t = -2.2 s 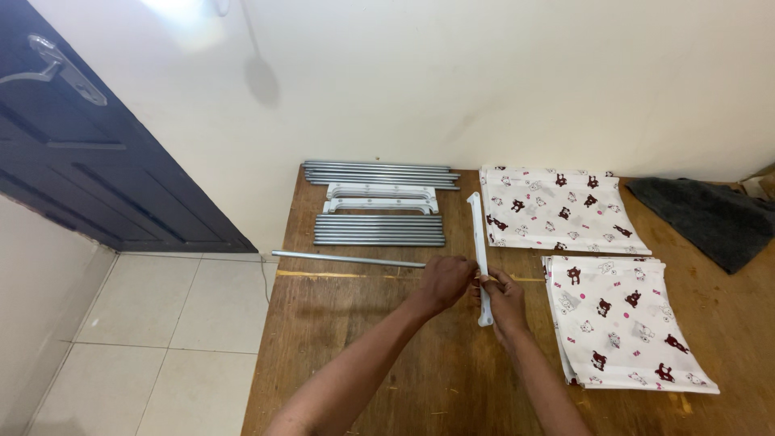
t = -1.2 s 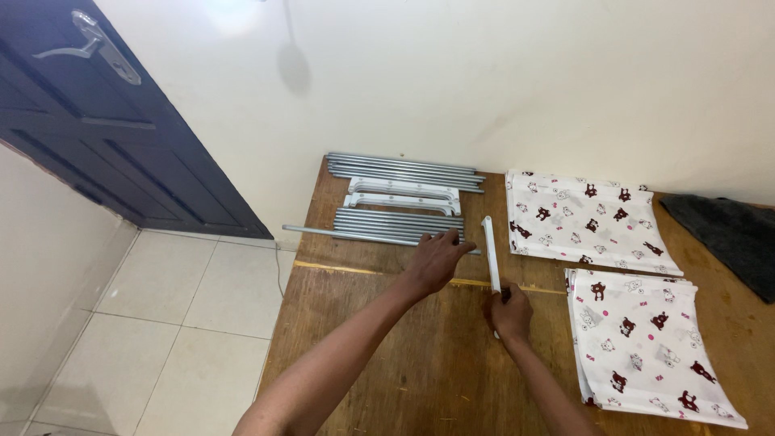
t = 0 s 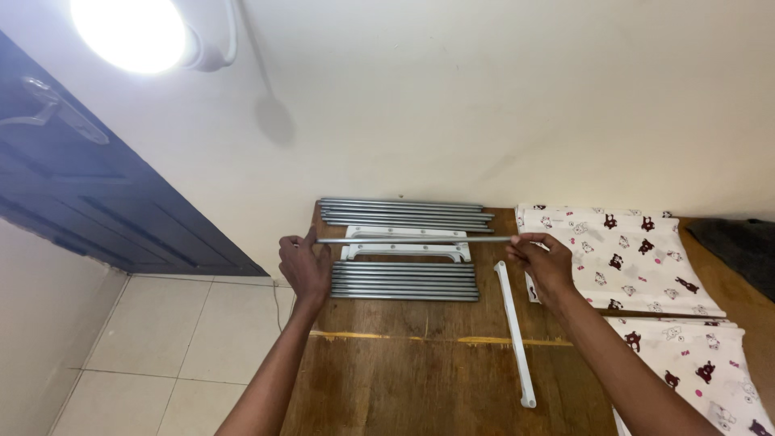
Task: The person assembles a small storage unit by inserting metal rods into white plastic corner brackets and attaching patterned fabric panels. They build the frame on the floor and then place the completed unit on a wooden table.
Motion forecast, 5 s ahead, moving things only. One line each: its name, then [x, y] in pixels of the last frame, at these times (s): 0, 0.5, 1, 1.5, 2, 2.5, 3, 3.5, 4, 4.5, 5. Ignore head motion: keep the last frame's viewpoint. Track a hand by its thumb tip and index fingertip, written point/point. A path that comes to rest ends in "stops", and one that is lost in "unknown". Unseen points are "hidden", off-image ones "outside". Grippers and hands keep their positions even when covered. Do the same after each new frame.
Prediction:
long gray metal rod: [414, 240] [400, 233] [410, 229] [410, 229] [410, 229] [410, 229] [410, 229] [410, 229] hidden hidden hidden
white plastic bracket: [515, 333] [515, 333] [488, 341] [489, 309] [405, 261] [409, 256] [410, 259] [404, 254] [404, 254] [404, 254] hidden
left hand: [326, 250]/[312, 229] [315, 236]/[309, 219] [338, 246]/[331, 228] [438, 280]/[433, 241] [357, 253]/[356, 240] [355, 251]/[346, 248] [355, 264]/[345, 252] [390, 273]/[374, 253] [309, 415]/[248, 376] outside unknown
right hand: [517, 240]/[520, 238] [487, 239]/[488, 232] [481, 306]/[505, 311] [482, 292]/[477, 303] [481, 275]/[475, 269] [471, 265]/[473, 265] [484, 270]/[486, 266] [498, 275]/[501, 260] [487, 355]/[484, 294] outside outside

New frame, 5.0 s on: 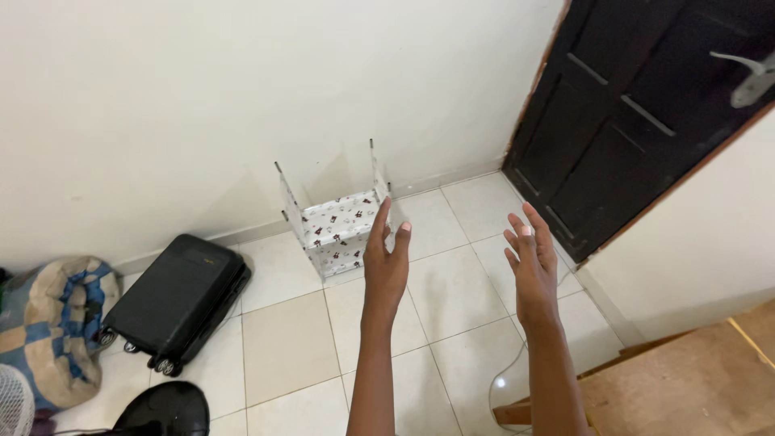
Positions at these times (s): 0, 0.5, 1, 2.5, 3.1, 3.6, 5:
white bear-print fabric panel: [380, 184] [380, 184] [380, 184] [391, 183] [386, 150] [377, 106] [327, 79]
left hand: [407, 223]/[388, 199] [308, 155]/[291, 143] [278, 94]/[270, 91] [325, 169]/[325, 177] [338, 145]/[340, 152] [358, 113]/[352, 87] [268, 31]/[272, 38]
right hand: [527, 227]/[525, 207] [406, 135]/[408, 127] [363, 79]/[363, 83] [380, 159]/[382, 162] [373, 118]/[376, 121] [367, 55]/[366, 62] [342, 57]/[338, 65]

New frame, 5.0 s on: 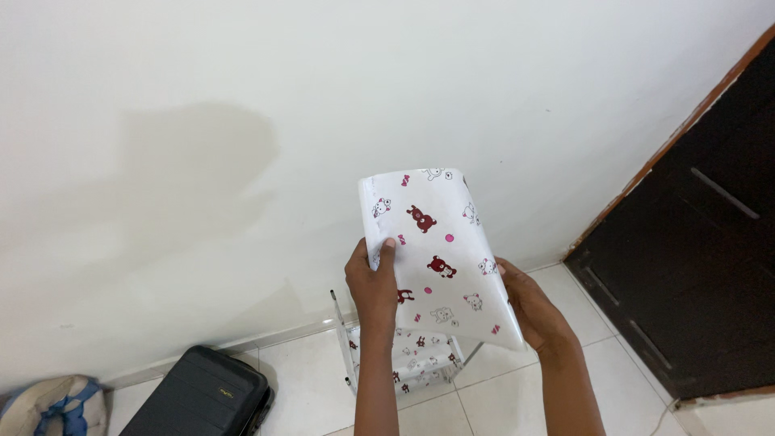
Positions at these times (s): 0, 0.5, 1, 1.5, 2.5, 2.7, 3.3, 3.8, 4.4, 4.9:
white bear-print fabric panel: [438, 254] [544, 325] outside hidden hidden hidden hidden hidden hidden hidden
left hand: [390, 240]/[387, 238] [474, 301]/[465, 269] outside outside outside unknown
right hand: [501, 268]/[479, 264] [623, 352]/[626, 341] outside unknown

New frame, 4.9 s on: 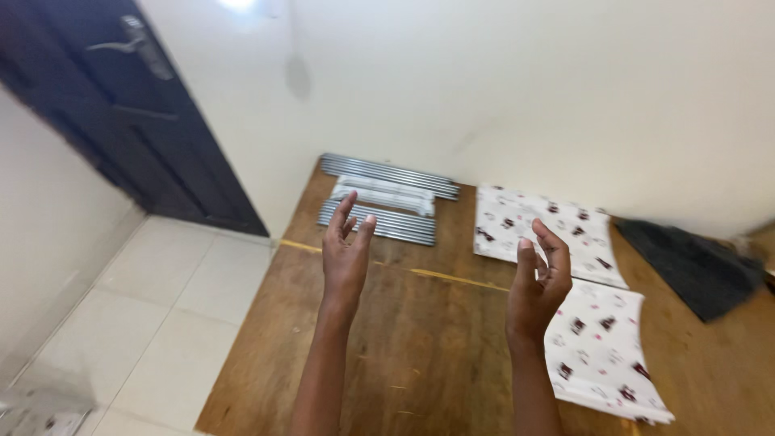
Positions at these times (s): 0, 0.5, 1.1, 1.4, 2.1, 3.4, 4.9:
left hand: [374, 217]/[356, 191] [92, 318]/[75, 296] outside outside outside outside outside
right hand: [526, 241]/[535, 227] [233, 273]/[232, 263] outside outside outside outside outside

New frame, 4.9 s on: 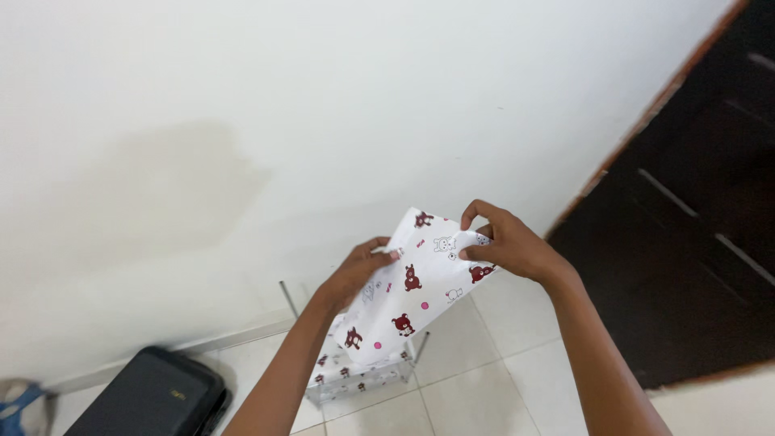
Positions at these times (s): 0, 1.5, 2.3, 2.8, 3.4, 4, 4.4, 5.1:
white bear-print fabric panel: [409, 285] outside hidden hidden hidden outside hidden hidden
left hand: [399, 255]/[399, 246] outside outside unknown
right hand: [462, 255]/[466, 235] outside unknown

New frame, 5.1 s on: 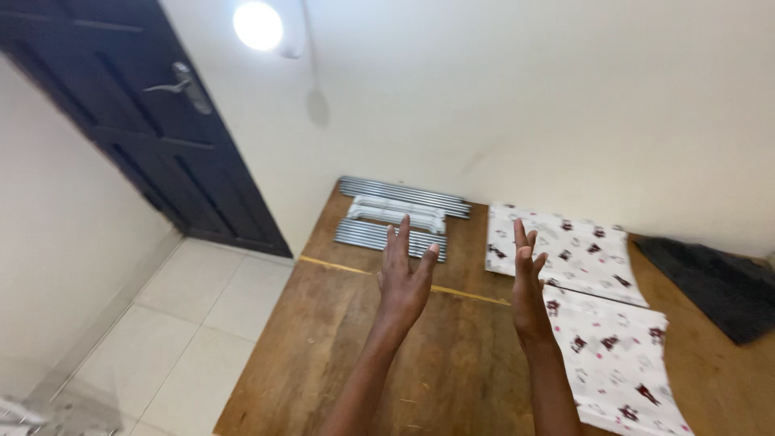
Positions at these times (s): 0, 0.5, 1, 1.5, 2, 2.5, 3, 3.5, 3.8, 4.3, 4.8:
long gray metal rod: hidden [40, 415] [40, 415] [40, 415] [40, 415] [43, 411] [40, 404] [1, 397] outside outside outside
left hand: [437, 245]/[404, 214] [146, 310]/[117, 292] outside outside outside outside outside outside outside outside outside
right hand: [526, 250]/[519, 222] [223, 277]/[234, 250] outside outside outside outside outside outside outside outside outside

